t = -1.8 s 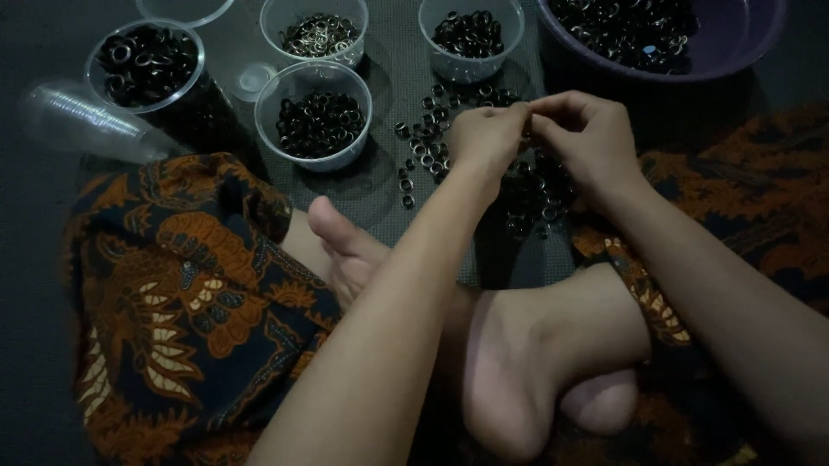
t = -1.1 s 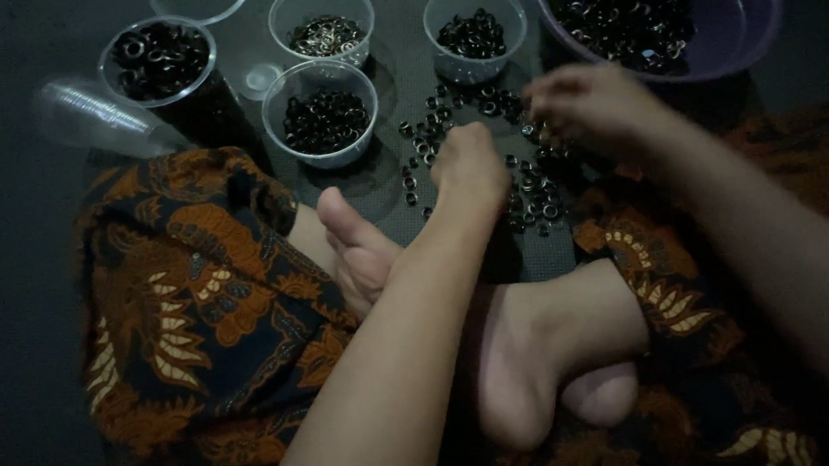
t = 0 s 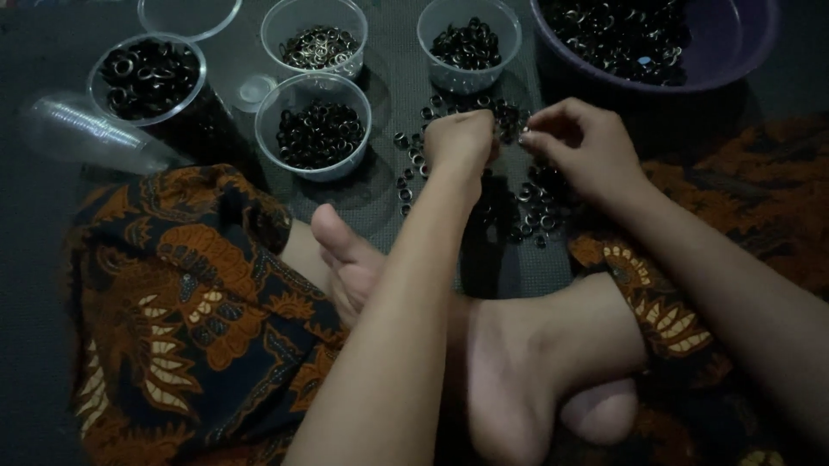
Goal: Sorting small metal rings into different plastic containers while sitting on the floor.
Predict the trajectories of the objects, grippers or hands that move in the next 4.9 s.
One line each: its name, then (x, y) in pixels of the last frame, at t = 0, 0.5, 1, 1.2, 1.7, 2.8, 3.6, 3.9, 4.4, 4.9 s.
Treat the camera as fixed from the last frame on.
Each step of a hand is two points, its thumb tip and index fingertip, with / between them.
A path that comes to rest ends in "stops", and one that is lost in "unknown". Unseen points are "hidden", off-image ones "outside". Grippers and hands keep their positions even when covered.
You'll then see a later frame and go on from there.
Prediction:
small dark metal ring: (525, 131) outside hidden hidden hidden hidden hidden hidden hidden hidden
small dark metal ring: hidden hidden hidden (502, 100) (508, 108) (535, 118) hidden hidden hidden hidden
left hand: (487, 118)/(494, 130) (468, 171)/(474, 169) (484, 131)/(491, 129) (487, 110)/(505, 85) (504, 112)/(503, 103) (527, 124)/(522, 122) (470, 135)/(463, 129) (466, 168)/(473, 158) (475, 178)/(480, 174) (484, 175)/(486, 172)
right hand: (529, 143)/(532, 127) outside (524, 213)/(511, 182) (520, 222)/(514, 198) (531, 142)/(531, 131) (542, 119)/(543, 109) (511, 81)/(507, 67) outside (525, 205)/(523, 182) (533, 180)/(531, 175)

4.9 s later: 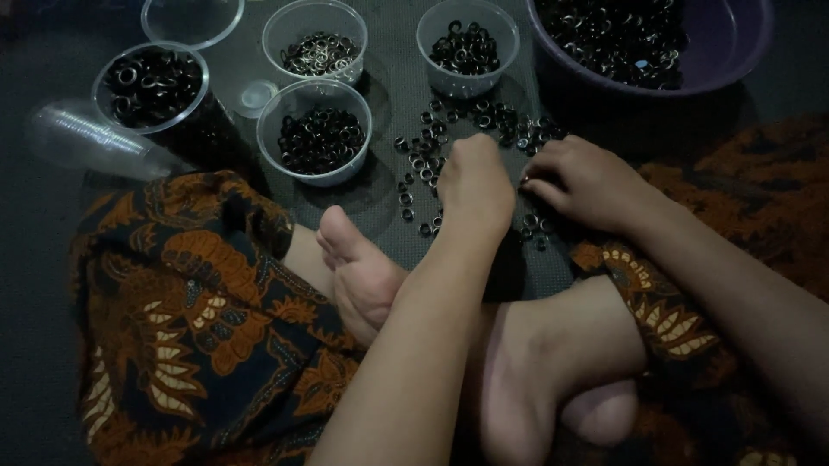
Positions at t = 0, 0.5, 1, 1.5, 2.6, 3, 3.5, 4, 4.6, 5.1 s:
small dark metal ring: hidden (541, 135) (533, 126) (539, 126) (544, 120) (541, 123) (537, 113) (532, 127) hidden hidden
left hand: (487, 179)/(489, 177) (524, 154)/(523, 149) (525, 141)/(525, 139) (530, 127)/(531, 128) (531, 131)/(535, 126) (528, 135)/(532, 121) (519, 115)/(520, 96) (520, 131)/(523, 115) (470, 79)/(475, 52) (478, 166)/(469, 147)
right hand: (535, 185)/(533, 179) (554, 131)/(545, 136) (541, 131)/(533, 134) (544, 131)/(539, 130) (550, 134)/(544, 112) (560, 126)/(553, 112) (559, 122)/(546, 109) (554, 128)/(539, 121) (553, 123)/(553, 113) (530, 126)/(524, 101)

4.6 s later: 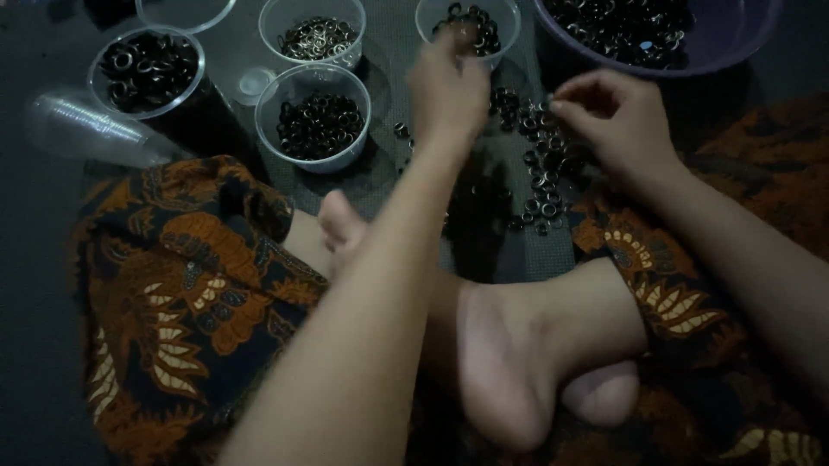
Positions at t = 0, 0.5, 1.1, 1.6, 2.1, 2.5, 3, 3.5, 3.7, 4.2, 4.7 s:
small dark metal ring: hidden hidden hidden (521, 87) (478, 43) (459, 10) hidden hidden hidden hidden hidden
small dark metal ring: hidden hidden hidden hidden hidden hidden hidden (522, 96) (530, 96) (541, 86) (532, 86)
left hand: (472, 63)/(477, 35) (481, 154)/(471, 135) (487, 148)/(480, 125) (512, 90)/(510, 97) (477, 54)/(474, 48) (467, 64)/(465, 13) (515, 115)/(517, 108) (508, 103)/(509, 94) (518, 95)/(507, 94) (530, 86)/(526, 83) (522, 92)/(522, 85)
right hand: (557, 107)/(557, 97) (534, 111)/(528, 86) (516, 127)/(524, 123) (528, 99)/(526, 97) (533, 138)/(536, 119) (535, 137)/(541, 118) (539, 128)/(538, 117) (537, 107)/(526, 93) (548, 93)/(537, 81) (559, 84)/(546, 75) (548, 94)/(539, 90)

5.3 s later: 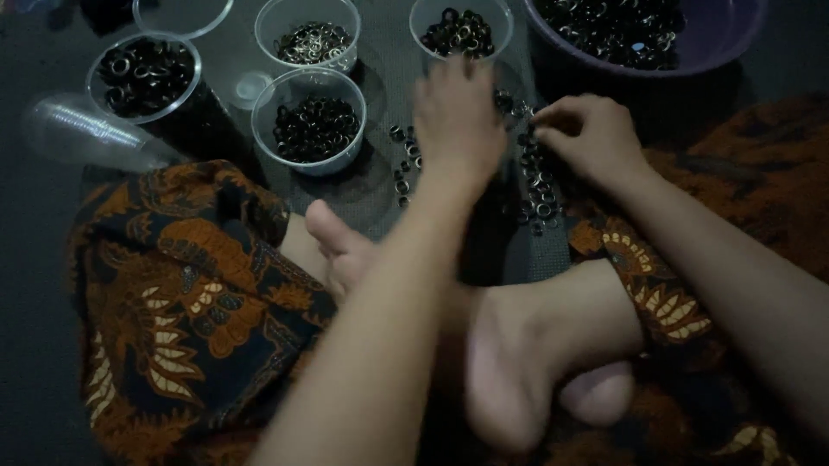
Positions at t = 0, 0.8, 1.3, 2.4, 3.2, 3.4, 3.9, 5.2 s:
left hand: (488, 110)/(483, 69) (519, 122)/(515, 132) (488, 81)/(486, 96) (526, 112)/(523, 69) (524, 101)/(516, 100) (492, 68)/(485, 70) (493, 58)/(483, 34) (485, 88)/(491, 79)
right hand: (542, 141)/(538, 125) (533, 128)/(531, 111) (526, 165)/(528, 147) (546, 101)/(535, 96) (554, 89)/(544, 88) (566, 87)/(556, 91) (557, 92)/(548, 87) (529, 138)/(527, 128)

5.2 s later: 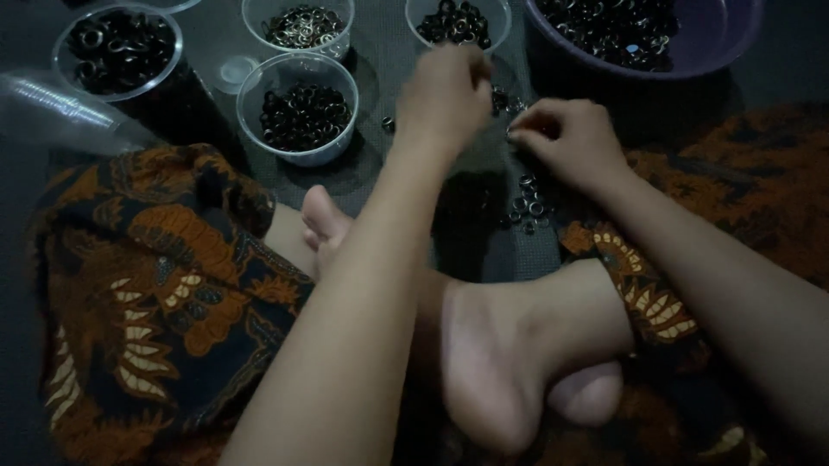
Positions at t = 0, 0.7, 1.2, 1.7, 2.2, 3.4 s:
small dark metal ring: hidden (523, 86) (503, 66) (433, 14) hidden hidden
left hand: (479, 81)/(484, 72) (511, 86)/(511, 89) (499, 69)/(494, 68) (434, 27)/(411, 15) (291, 54)/(286, 54) (410, 11)/outside
right hand: (521, 136)/(519, 125) (537, 93)/(520, 92) (541, 86)/(519, 92) (535, 101)/(521, 101) (529, 112)/(519, 109) (521, 120)/(510, 116)

